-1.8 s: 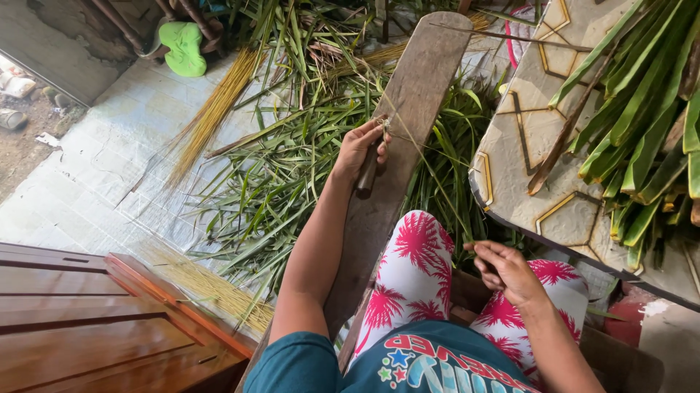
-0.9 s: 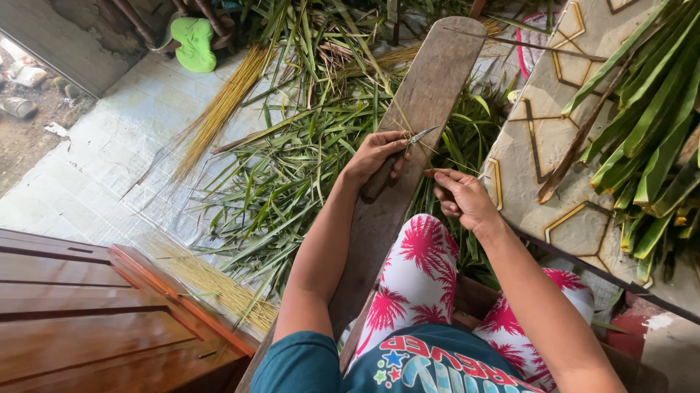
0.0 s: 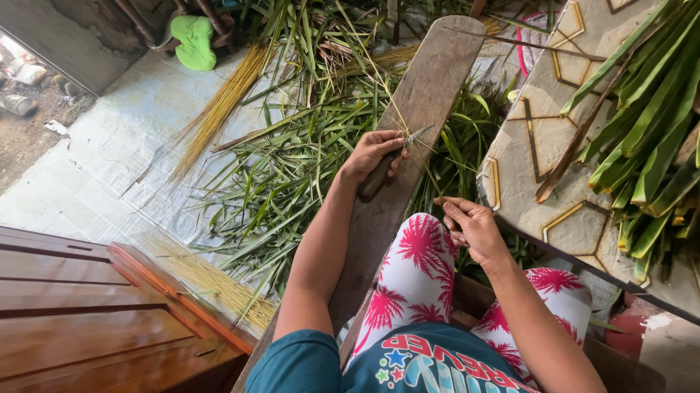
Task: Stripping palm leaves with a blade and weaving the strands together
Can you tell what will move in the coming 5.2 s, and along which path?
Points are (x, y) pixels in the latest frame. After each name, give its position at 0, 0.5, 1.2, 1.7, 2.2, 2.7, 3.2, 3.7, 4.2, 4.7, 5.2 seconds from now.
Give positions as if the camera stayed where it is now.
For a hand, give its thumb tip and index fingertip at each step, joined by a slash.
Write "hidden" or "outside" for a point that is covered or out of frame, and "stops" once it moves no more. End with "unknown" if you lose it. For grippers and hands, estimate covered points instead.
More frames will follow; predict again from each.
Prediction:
small knife with dark wooden handle: (392, 158) (387, 154) (391, 155) (394, 158) (392, 156) (390, 157) (389, 156) (389, 156) (385, 154) (377, 153) (384, 154)
thin yellow-green palm leaf midrib: (388, 95) (396, 104) (381, 76) (385, 82) (388, 91) (393, 100) (394, 94) (382, 87) (386, 100) (393, 117) (376, 75)
left hand: (403, 140)/(409, 135) (397, 132)/(402, 127) (404, 137)/(409, 131) (406, 141)/(412, 136) (405, 141)/(411, 135) (403, 138)/(407, 135) (400, 138)/(405, 132) (401, 141)/(407, 133) (396, 136)/(402, 127) (386, 128)/(390, 120) (395, 138)/(402, 127)
right hand: (446, 202)/(438, 198) (452, 212)/(445, 207) (432, 172)/(429, 167) (435, 184)/(430, 179) (443, 199)/(437, 192) (449, 216)/(444, 209) (452, 206)/(449, 197) (437, 182)/(436, 174) (445, 204)/(444, 194) (454, 228)/(451, 220) (433, 177)/(427, 173)

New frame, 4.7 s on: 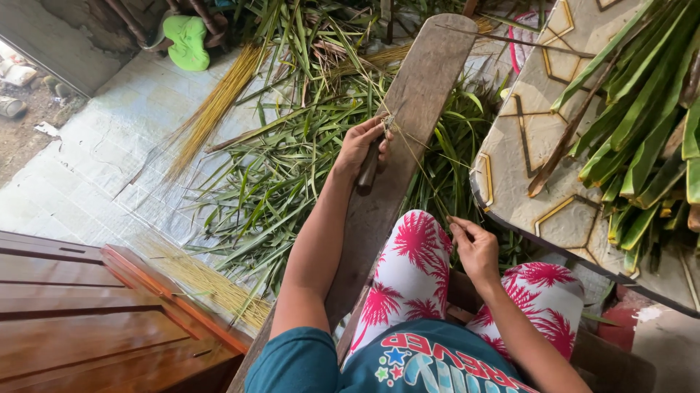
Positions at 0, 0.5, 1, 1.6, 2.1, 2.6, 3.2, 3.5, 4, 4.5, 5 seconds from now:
small knife with dark wooden handle: (374, 151) (382, 152) (383, 154) (375, 149) (371, 153) (331, 139) (344, 142) (355, 147) (331, 148) (359, 109) (352, 107)
thin yellow-green palm leaf midrib: (390, 115) (373, 73) (381, 84) (393, 129) (444, 203) (462, 214) (453, 216) (457, 220) (456, 212) (459, 211) (461, 206)
left hand: (383, 125)/(388, 118) (392, 135)/(399, 125) (394, 137)/(399, 128) (383, 128)/(388, 123) (373, 123)/(378, 116) (336, 114)/(336, 108) (376, 113)/(353, 123) (381, 120)/(361, 133) (353, 143)/(345, 152) (364, 123)/(366, 122) (334, 118)/(337, 116)
right hand: (452, 224)/(449, 216) (431, 174)/(425, 170) (432, 190)/(426, 186) (460, 241)/(454, 235) (531, 332)/(517, 323) (541, 345)/(528, 335) (532, 338)/(519, 328) (533, 341)/(518, 330) (532, 336)/(518, 325) stops

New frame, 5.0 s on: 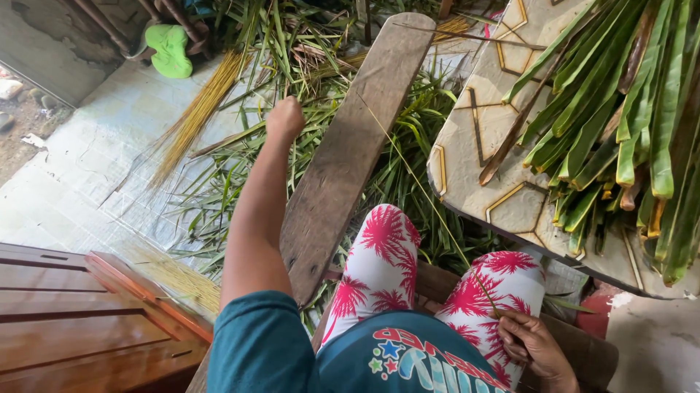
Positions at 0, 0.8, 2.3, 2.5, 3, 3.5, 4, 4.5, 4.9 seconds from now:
small knife with dark wooden handle: (312, 107) (291, 103) (327, 164) (330, 164) (335, 168) (333, 170) (337, 172) (334, 170) (330, 164)
thin yellow-green palm leaf midrib: (431, 201) (428, 210) (312, 92) (318, 93) (319, 92) (315, 93) (314, 99) (323, 114) (334, 129)
left hand: (302, 119)/(305, 117) (307, 95)/(311, 107) (339, 145)/(347, 132) (341, 144)/(349, 132) (347, 146)/(355, 143) (348, 149)/(351, 149) (351, 154)/(353, 155) (349, 152)/(351, 152) (340, 139)/(345, 137)
right hand: (502, 324)/(491, 314) (498, 321)/(486, 314) (374, 169)/(368, 168) (375, 177)/(370, 177) (372, 171)/(367, 174) (369, 174)/(364, 176) (373, 182)/(369, 185) (390, 205)/(384, 206) (406, 220)/(399, 220)

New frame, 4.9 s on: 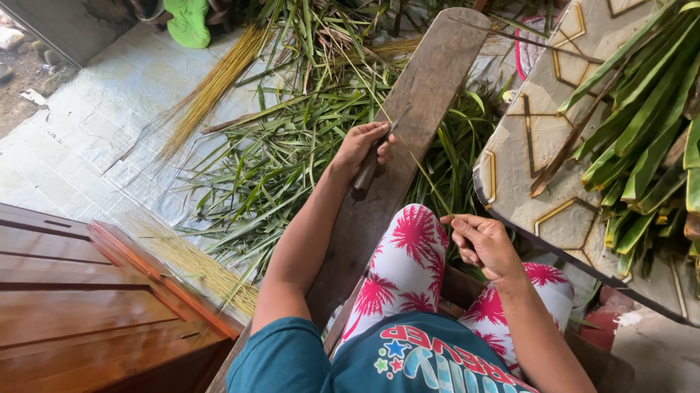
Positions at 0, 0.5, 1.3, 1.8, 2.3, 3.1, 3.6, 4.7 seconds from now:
thin yellow-green palm leaf midrib: (387, 117) (370, 76) (363, 74) (367, 75) (374, 84) (392, 102) (364, 79) (384, 112)
left hand: (390, 128)/(394, 127) (398, 139)/(403, 134) (396, 135)/(396, 131) (398, 136)/(398, 135) (398, 139)/(398, 140) (392, 132)/(396, 130) (396, 142)/(402, 135) (393, 136)/(395, 133)
right hand: (454, 219)/(444, 218) (426, 166)/(420, 162) (415, 161)/(412, 154) (413, 167)/(408, 163) (423, 185)/(416, 182) (445, 206)/(440, 200) (424, 169)/(423, 160) (442, 219)/(440, 206)

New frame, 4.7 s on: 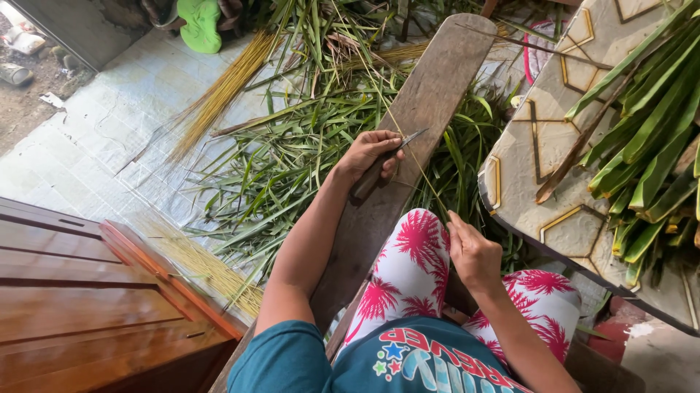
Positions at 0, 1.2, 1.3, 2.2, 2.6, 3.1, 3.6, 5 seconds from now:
small knife with dark wooden handle: (384, 159) (382, 162) (382, 163) (379, 158) (378, 158) (393, 168) (393, 173) (387, 166)
thin yellow-green palm leaf midrib: (393, 118) (370, 78) (371, 81) (388, 117) (392, 119) (369, 69) (374, 71) (391, 102)
left hand: (401, 142)/(404, 138) (400, 144)/(405, 139) (400, 145)/(405, 141) (394, 139)/(399, 137) (390, 134)/(395, 126) (405, 149)/(413, 141) (409, 159)/(414, 155) (403, 148)/(406, 149)
right hand: (449, 225)/(447, 213) (419, 171)/(414, 168) (420, 173)/(414, 170) (439, 221)/(430, 219) (449, 217)/(438, 214) (419, 158)/(413, 162) (418, 159)/(413, 166) (426, 198)/(416, 204)

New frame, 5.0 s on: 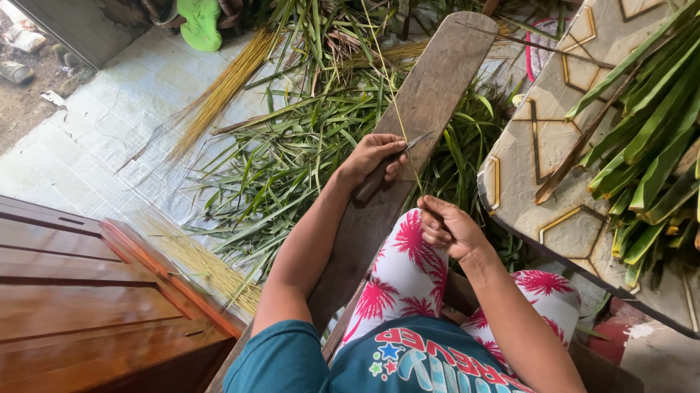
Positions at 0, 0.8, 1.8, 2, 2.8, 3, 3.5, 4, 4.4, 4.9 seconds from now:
thin yellow-green palm leaf midrib: (393, 98) (392, 68) (374, 78) (381, 76) (367, 65) (371, 65) (369, 69) (379, 83) (370, 68) (361, 69)
left hand: (404, 144)/(407, 145) (410, 153)/(416, 148) (398, 136)/(403, 137) (399, 137)/(409, 130) (407, 147)/(412, 141) (407, 147)/(410, 143) (409, 149)/(410, 150) (403, 144)/(405, 145) (406, 148)/(410, 145) (407, 149)/(411, 146)
right hand: (428, 195)/(417, 202) (424, 160)/(415, 168) (435, 195)/(430, 203) (435, 192)/(427, 199) (418, 151)/(415, 154) (416, 152)/(410, 158) (418, 160)/(411, 170) (424, 183)/(414, 191) (424, 161)/(424, 162) (420, 160)/(422, 158)

